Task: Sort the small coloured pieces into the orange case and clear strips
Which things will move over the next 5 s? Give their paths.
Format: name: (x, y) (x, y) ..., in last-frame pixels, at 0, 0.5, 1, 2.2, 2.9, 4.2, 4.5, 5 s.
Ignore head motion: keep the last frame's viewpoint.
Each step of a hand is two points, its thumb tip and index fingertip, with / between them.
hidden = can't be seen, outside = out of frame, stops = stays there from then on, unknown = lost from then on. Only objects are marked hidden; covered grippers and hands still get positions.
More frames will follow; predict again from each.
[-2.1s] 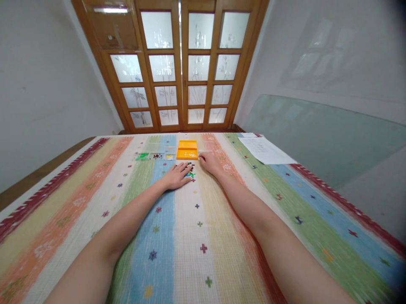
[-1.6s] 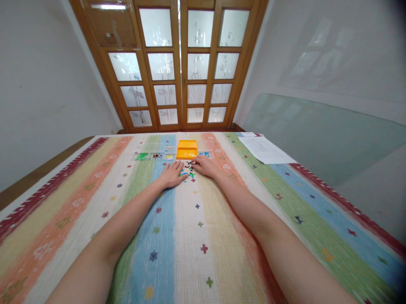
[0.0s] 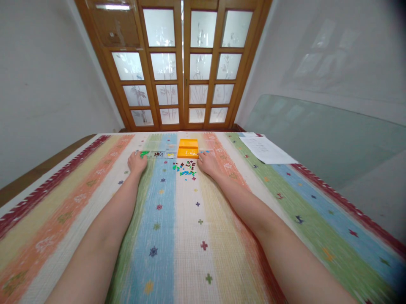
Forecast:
small dark red piece: hidden hidden hidden hidden hidden (175, 164) (168, 157) (155, 154)
left hand: (144, 156)/(142, 153) (145, 157)/(145, 156) (146, 158)/(147, 156) (175, 166)/(177, 166) (173, 165)/(177, 165) (173, 164)/(178, 166) (168, 159)/(172, 158) (153, 156)/(156, 151)
right hand: (199, 159)/(197, 156) (199, 159)/(197, 158) (199, 159)/(197, 156) (190, 163)/(189, 163) (188, 166)/(186, 166) (186, 170)/(181, 172) stops

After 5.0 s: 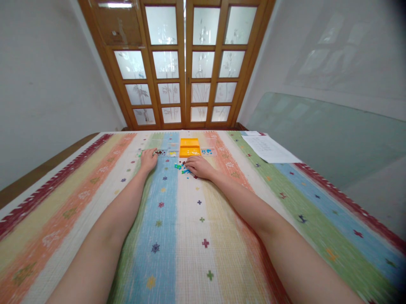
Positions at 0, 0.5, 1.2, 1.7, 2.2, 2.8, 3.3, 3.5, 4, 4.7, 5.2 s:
small white piece: (185, 165) (182, 153) (187, 152) hidden hidden hidden hidden hidden hidden hidden hidden
small dark red piece: hidden hidden hidden hidden (180, 163) (180, 163) (163, 152) (163, 152) hidden hidden hidden
left hand: (155, 154)/(158, 150) (158, 156)/(161, 154) (157, 156)/(159, 153) (159, 156)/(160, 153) (179, 166)/(184, 165) (179, 165)/(183, 163) (163, 154)/(165, 150) (163, 156)/(165, 151) (168, 158)/(170, 155) stops
right hand: (186, 168)/(184, 169) (182, 156)/(178, 155) (188, 154)/(183, 152) (194, 160)/(191, 160) (194, 160)/(191, 161) (193, 161)/(191, 162) (194, 161)/(190, 162) (194, 161)/(190, 162) (181, 170)/(177, 166) (175, 165)/(174, 166) (175, 164)/(175, 166)

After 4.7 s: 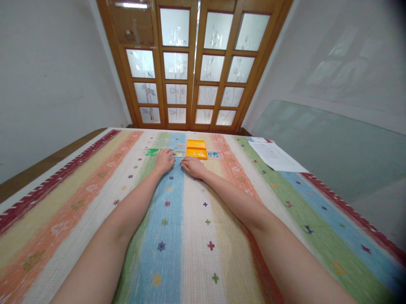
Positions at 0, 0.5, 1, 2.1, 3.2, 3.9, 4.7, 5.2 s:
small dark red piece: hidden hidden hidden hidden hidden hidden (187, 160) (165, 151)
left hand: (173, 158)/(176, 155) (175, 158)/(178, 156) (175, 159)/(178, 157) (179, 161)/(183, 161) (182, 163)/(184, 164) (188, 168)/(192, 167) (187, 163)/(190, 163) (165, 151)/(167, 148)
right hand: (181, 166)/(180, 167) (182, 165)/(181, 166) (197, 152)/(193, 153) (188, 163)/(186, 163) (187, 163)/(186, 165) (198, 153)/(196, 153) (193, 156)/(191, 156) (193, 156)/(191, 157)

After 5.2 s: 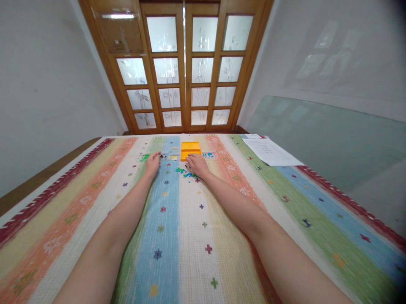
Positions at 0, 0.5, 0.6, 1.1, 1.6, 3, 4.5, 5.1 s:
left hand: (159, 156)/(161, 153) (161, 157)/(164, 155) (162, 158)/(166, 155) (170, 162)/(174, 161) (179, 171)/(181, 170) (171, 160)/(174, 159) (156, 157)/(157, 155) (174, 166)/(177, 166)
right hand: (187, 159)/(185, 159) (178, 170)/(177, 170) (178, 170)/(176, 170) (180, 166)/(179, 167) (193, 154)/(190, 154) (188, 158)/(186, 158) (180, 169)/(178, 170) (179, 169)/(178, 170)

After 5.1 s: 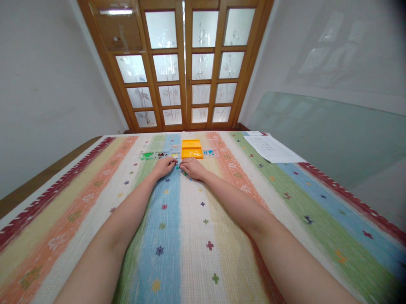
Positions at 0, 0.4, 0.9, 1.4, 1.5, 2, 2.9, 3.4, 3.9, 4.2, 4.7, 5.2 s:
small blue piece: (180, 167) (203, 150) (203, 152) hidden hidden hidden hidden hidden hidden hidden hidden hidden
small green piece: hidden hidden hidden hidden (177, 166) (168, 155) (148, 154) hidden hidden hidden hidden hidden
left hand: (175, 164)/(178, 164) (175, 169)/(180, 168) (177, 169)/(179, 169) (177, 166)/(179, 167) (177, 166)/(178, 167) (169, 155)/(169, 156) (146, 153)/(145, 148) (161, 156)/(164, 154) (177, 167)/(180, 168) (179, 169)/(182, 170) (180, 170)/(185, 171) (181, 171)/(186, 173)
right hand: (180, 167)/(179, 168) (202, 148)/(199, 151) (206, 149)/(203, 152) (200, 151)/(198, 154) (199, 151)/(197, 154) (193, 154)/(193, 159) (185, 167)/(187, 172) (186, 161)/(187, 166) (205, 147)/(202, 149) (210, 147)/(205, 150) (208, 147)/(204, 150) (205, 146)/(202, 149)

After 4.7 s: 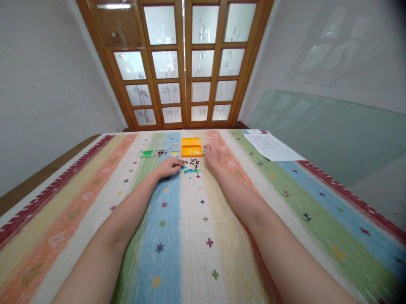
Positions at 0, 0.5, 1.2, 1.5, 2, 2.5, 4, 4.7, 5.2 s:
small dark red piece: hidden (183, 167) (171, 151) (161, 150) hidden hidden hidden hidden hidden
left hand: (180, 168)/(185, 169) (180, 169)/(185, 171) (168, 155)/(172, 152) (160, 153)/(160, 148) (156, 154)/(155, 148) (156, 154)/(157, 148) (168, 151)/(166, 154) (163, 150)/(163, 151) (154, 154)/(155, 152)
right hand: (208, 145)/(204, 148) (205, 144)/(202, 147) (204, 146)/(201, 150) (203, 147)/(200, 151) (202, 147)/(199, 152) (197, 149)/(196, 154) (194, 150)/(194, 156) stops

